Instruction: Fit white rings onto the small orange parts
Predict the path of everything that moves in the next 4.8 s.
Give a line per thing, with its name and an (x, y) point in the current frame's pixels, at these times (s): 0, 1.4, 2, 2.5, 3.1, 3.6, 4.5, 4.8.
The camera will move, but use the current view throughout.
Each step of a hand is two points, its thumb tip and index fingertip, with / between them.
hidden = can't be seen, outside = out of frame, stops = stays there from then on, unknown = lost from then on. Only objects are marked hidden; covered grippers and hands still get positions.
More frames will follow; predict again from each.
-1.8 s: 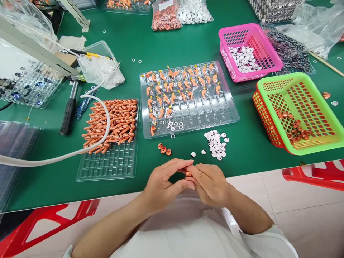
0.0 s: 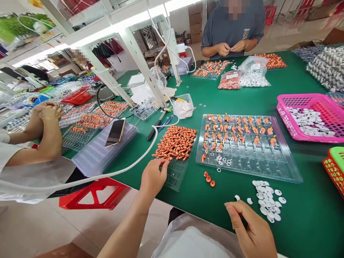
curved orange part with yellow tab: (256, 141) (272, 151) (254, 147) (242, 199) (242, 208) (244, 213) stops
left hand: (167, 161)/(168, 164) (218, 189)/(217, 187) (226, 192)/(229, 187) (239, 205)/(243, 201) (244, 209)/(246, 205) (236, 207)/(244, 209) (235, 206)/(243, 206) (234, 205)/(239, 207)
right hand: (231, 210)/(225, 213) (266, 151)/(260, 149) (256, 145)/(254, 147) (245, 201)/(244, 196) (246, 217)/(243, 203) (245, 221)/(241, 202) (244, 211)/(243, 216) (246, 207)/(244, 214)

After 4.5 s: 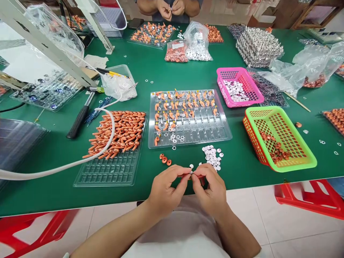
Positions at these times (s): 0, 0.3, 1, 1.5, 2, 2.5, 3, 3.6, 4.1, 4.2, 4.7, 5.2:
curved orange part with yellow tab: (195, 176) (193, 178) (192, 185) (193, 186) (191, 182) (193, 181) (194, 184) (194, 189) (193, 199) (193, 200) (203, 204) (206, 214)
left hand: (187, 176)/(193, 173) (186, 175)/(190, 175) (185, 177)/(187, 185) (186, 179)/(187, 185) (187, 176)/(190, 181) (187, 176)/(191, 178) (187, 176)/(190, 183) (187, 179)/(188, 186) (170, 138)/(172, 140) (168, 132)/(172, 132) (171, 156)/(176, 156) (201, 166)/(203, 164)
right hand: (195, 176)/(194, 181) (196, 172)/(195, 179) (191, 178)/(193, 184) (192, 180)/(193, 185) (193, 179)/(192, 184) (196, 176)/(196, 181) (194, 176)/(195, 182) (193, 181)/(194, 186) (192, 191)/(194, 195) (191, 192)/(193, 196) (202, 198)/(205, 203) (205, 210)/(208, 212)

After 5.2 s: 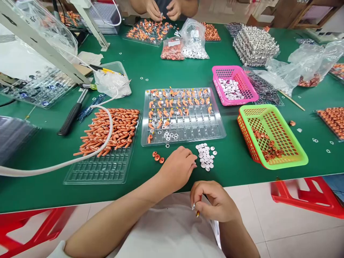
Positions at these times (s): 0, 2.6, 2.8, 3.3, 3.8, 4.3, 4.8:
curved orange part with yellow tab: (196, 211) (177, 171) (185, 178) (185, 176) (186, 177) (185, 174) (183, 175)
small white disc: hidden (162, 170) (172, 172) (181, 171) stops
left hand: (194, 164)/(196, 162) (167, 177)/(169, 171) (174, 174)/(177, 169) (181, 174)/(185, 170) (182, 174)/(186, 173) (183, 175)/(186, 170) (181, 173)/(183, 173)
right hand: (195, 207)/(198, 209) (184, 174)/(184, 183) (188, 170)/(188, 179) (187, 173)/(188, 179) (188, 173)/(189, 179) (188, 173)/(189, 178) (187, 176)/(185, 177)

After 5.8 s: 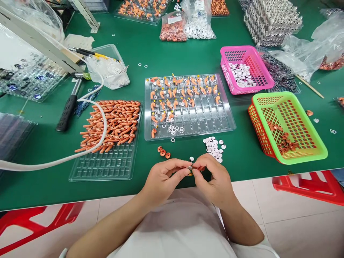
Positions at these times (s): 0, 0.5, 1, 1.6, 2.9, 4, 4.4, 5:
small white disc: (190, 168) hidden hidden hidden (194, 176) (193, 179) (192, 177) (192, 175)
right hand: (196, 170)/(194, 171) (194, 181)/(190, 170) (195, 179)/(190, 174) (199, 177)/(195, 168) (198, 173)/(197, 164) (199, 169)/(194, 169) (200, 170)/(195, 169) (200, 169)/(197, 171)

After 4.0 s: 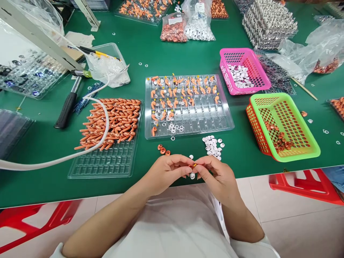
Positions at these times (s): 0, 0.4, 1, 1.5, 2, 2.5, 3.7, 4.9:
small white disc: (192, 176) (192, 174) (192, 172) (191, 171) (191, 170) (193, 171) (187, 171) (191, 167)
left hand: (195, 169)/(197, 167) (196, 164)/(195, 161) (196, 165)/(195, 160) (195, 163)/(194, 161) (193, 164)/(197, 158) (193, 168)/(196, 163) (189, 165)/(190, 163) (188, 162)/(194, 162)
right hand: (198, 167)/(194, 166) (200, 167)/(195, 166) (200, 166)/(197, 168) (197, 169)/(194, 171) (198, 167)/(194, 167) (198, 166)/(195, 168) (196, 166)/(192, 161) (192, 170)/(194, 167)

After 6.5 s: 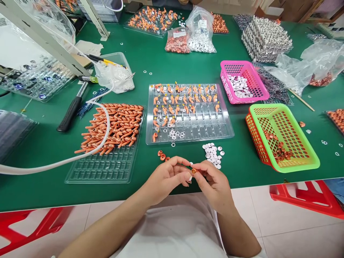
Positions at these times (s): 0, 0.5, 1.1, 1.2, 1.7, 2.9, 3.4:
curved orange part with yellow tab: (194, 171) (197, 174) (193, 188) (195, 191) (191, 186) (189, 180) (194, 174)
small white disc: (190, 178) (190, 175) (189, 180) (189, 181) (189, 186) (188, 181) (194, 171)
round orange cap: (163, 156) (163, 156) (163, 156) (163, 156) (162, 157) hidden (189, 172)
left hand: (193, 175)/(190, 167) (189, 176)/(190, 176) (186, 190)/(197, 192) (186, 195)/(197, 196) (160, 159)/(164, 155) (188, 175)/(192, 171) (191, 177)/(190, 172)
right hand: (196, 174)/(191, 170) (197, 176)/(194, 169) (192, 182)/(193, 186) (191, 183)/(191, 187) (194, 184)/(192, 190) (194, 182)/(191, 184) (197, 172)/(196, 174)

